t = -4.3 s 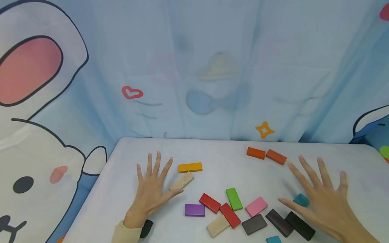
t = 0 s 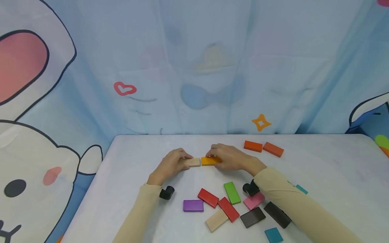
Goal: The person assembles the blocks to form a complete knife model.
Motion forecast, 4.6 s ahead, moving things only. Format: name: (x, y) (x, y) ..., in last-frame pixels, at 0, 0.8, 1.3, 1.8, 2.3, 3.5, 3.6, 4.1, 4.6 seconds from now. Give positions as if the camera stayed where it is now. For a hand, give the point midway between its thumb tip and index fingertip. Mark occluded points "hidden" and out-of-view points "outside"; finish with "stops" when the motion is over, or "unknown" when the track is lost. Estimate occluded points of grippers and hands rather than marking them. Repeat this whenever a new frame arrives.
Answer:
green block: (232, 193) (232, 193) (232, 193) (232, 193) (232, 193) (240, 186) (242, 182) (239, 163) (234, 160)
right hand: (221, 160) (219, 162) (220, 161) (234, 179) (242, 193) (245, 187) (247, 183) (245, 163) (240, 161)

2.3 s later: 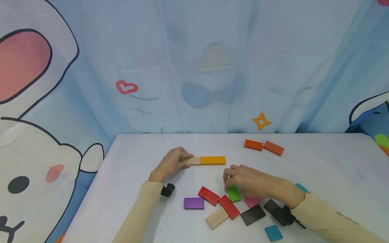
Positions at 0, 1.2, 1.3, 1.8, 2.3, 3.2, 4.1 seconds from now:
green block: (233, 191) (240, 184) (242, 180) (239, 161) (235, 159) stops
right hand: (242, 191) (246, 186) (247, 181) (245, 162) (241, 159) (239, 158) (259, 145)

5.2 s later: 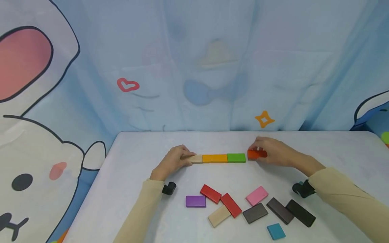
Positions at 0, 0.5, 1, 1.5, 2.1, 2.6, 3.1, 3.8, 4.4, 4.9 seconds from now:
orange block: hidden (277, 144) (277, 144) (277, 144) (277, 144) (276, 145) (276, 146) (281, 153) (275, 158) (274, 159)
right hand: (262, 155) (260, 158) (259, 159) (258, 159) (275, 145) (280, 146) (282, 146) (285, 154) (279, 159) (277, 159)

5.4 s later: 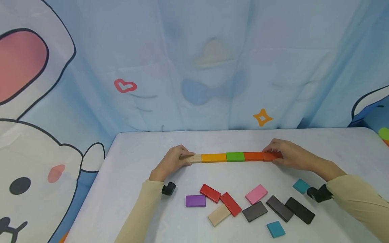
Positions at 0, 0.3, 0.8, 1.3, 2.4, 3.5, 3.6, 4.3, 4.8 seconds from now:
black block: (300, 211) (300, 211) (300, 211) (300, 211) (301, 206) (247, 164) (245, 164) (239, 167) (238, 167)
right hand: (276, 157) (275, 156) (277, 155) (281, 183) (302, 204) (250, 164) (247, 164) (242, 167) (242, 166)

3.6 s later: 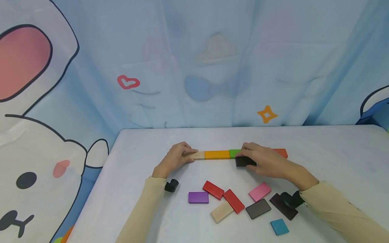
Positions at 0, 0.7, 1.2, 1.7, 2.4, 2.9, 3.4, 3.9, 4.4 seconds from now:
black block: (249, 161) (242, 165) (241, 164) stops
pink block: (260, 192) (260, 192) (260, 192) (260, 192) (260, 192) (260, 192) (260, 193) (258, 188) (234, 167)
right hand: (251, 161) (246, 165) (246, 164) (246, 163) (246, 163) (256, 187) (266, 196) (261, 191) (240, 169)

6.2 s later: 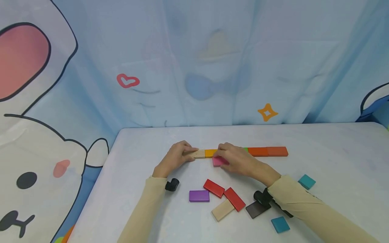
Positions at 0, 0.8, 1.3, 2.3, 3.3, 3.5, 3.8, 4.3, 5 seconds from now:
long dark brown block: (285, 205) (285, 205) (285, 205) (287, 200) (267, 179) (255, 171) (245, 168) (242, 171) (242, 169)
right hand: (228, 161) (230, 160) (255, 164) (284, 197) (269, 179) (258, 171) (249, 168) stops

